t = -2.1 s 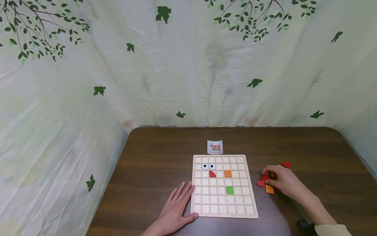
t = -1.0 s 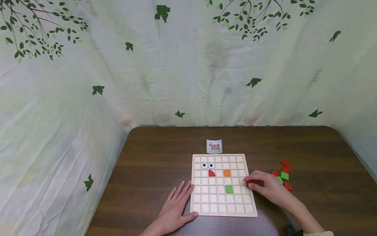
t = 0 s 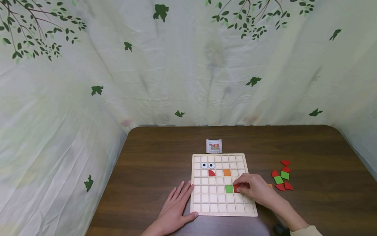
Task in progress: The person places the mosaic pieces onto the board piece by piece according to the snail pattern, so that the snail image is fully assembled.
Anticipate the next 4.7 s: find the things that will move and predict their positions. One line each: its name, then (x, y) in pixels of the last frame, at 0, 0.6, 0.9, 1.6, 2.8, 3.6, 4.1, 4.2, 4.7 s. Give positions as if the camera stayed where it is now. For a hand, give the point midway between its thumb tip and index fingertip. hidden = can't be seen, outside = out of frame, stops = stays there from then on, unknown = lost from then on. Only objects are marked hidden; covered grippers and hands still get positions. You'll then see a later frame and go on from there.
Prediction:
red quarter-circle tile: (275, 173) (275, 173) (275, 173) (274, 173) (271, 172) (251, 171) (233, 172) (229, 172) (221, 172)
right hand: (230, 188) (240, 185) (252, 180) (265, 174) (262, 174) (245, 172) (227, 173) (224, 173) (215, 172)

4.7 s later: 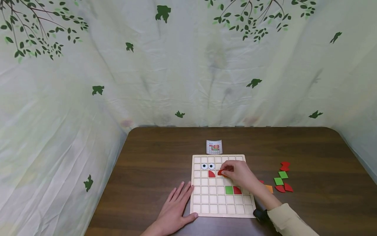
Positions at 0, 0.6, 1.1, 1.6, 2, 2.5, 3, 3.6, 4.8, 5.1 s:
red quarter-circle tile: (285, 164) (285, 164) (285, 164) (285, 164) (285, 164) (285, 164) (285, 164) (286, 168) (266, 163) (254, 163)
right hand: (215, 173) (214, 173) (218, 172) (237, 170) (257, 167) (274, 162) (280, 165) (277, 170) (260, 163) (248, 163)

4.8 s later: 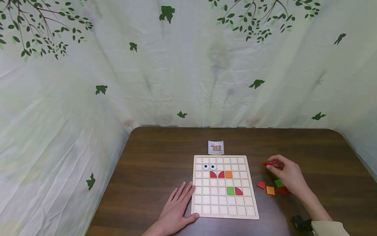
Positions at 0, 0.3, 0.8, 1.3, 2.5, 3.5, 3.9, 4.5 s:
red quarter-circle tile: (268, 164) (256, 164) (237, 166) (220, 171) (206, 175) stops
right hand: (262, 164) (250, 164) (232, 167) (216, 171) (201, 173) (216, 173) (226, 177) (249, 181)

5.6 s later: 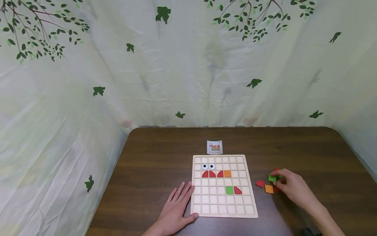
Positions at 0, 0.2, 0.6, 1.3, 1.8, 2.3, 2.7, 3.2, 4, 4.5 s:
green square tile: (272, 178) (271, 177) (270, 176) (259, 175) (239, 174) (223, 178) (214, 181) stops
right hand: (266, 180) (264, 178) (262, 177) (252, 174) (233, 174) (217, 179) (209, 181) (206, 180) (207, 180) (223, 176)

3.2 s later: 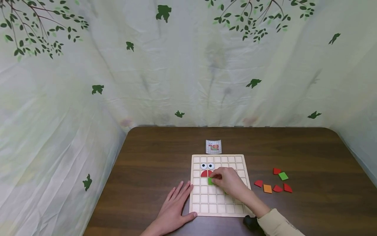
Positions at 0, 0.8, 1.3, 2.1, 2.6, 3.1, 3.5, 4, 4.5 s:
green square tile: (283, 176) (283, 176) (283, 176) (284, 176) (284, 175) (281, 177) (280, 177) (266, 172) (234, 179)
right hand: (205, 180) (206, 180) (222, 176) (260, 171) (272, 174) (274, 178) (272, 179) (260, 172) (228, 179)

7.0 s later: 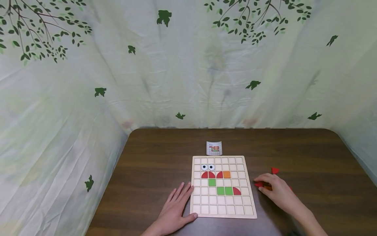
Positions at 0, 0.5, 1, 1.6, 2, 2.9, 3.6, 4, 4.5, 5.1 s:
red quarter-circle tile: (259, 184) (259, 183) (258, 180) (241, 177) (235, 181) stops
right hand: (250, 185) (252, 184) (251, 181) (234, 179) (230, 180) (229, 181) (236, 180) (249, 183) (259, 189) (256, 190)

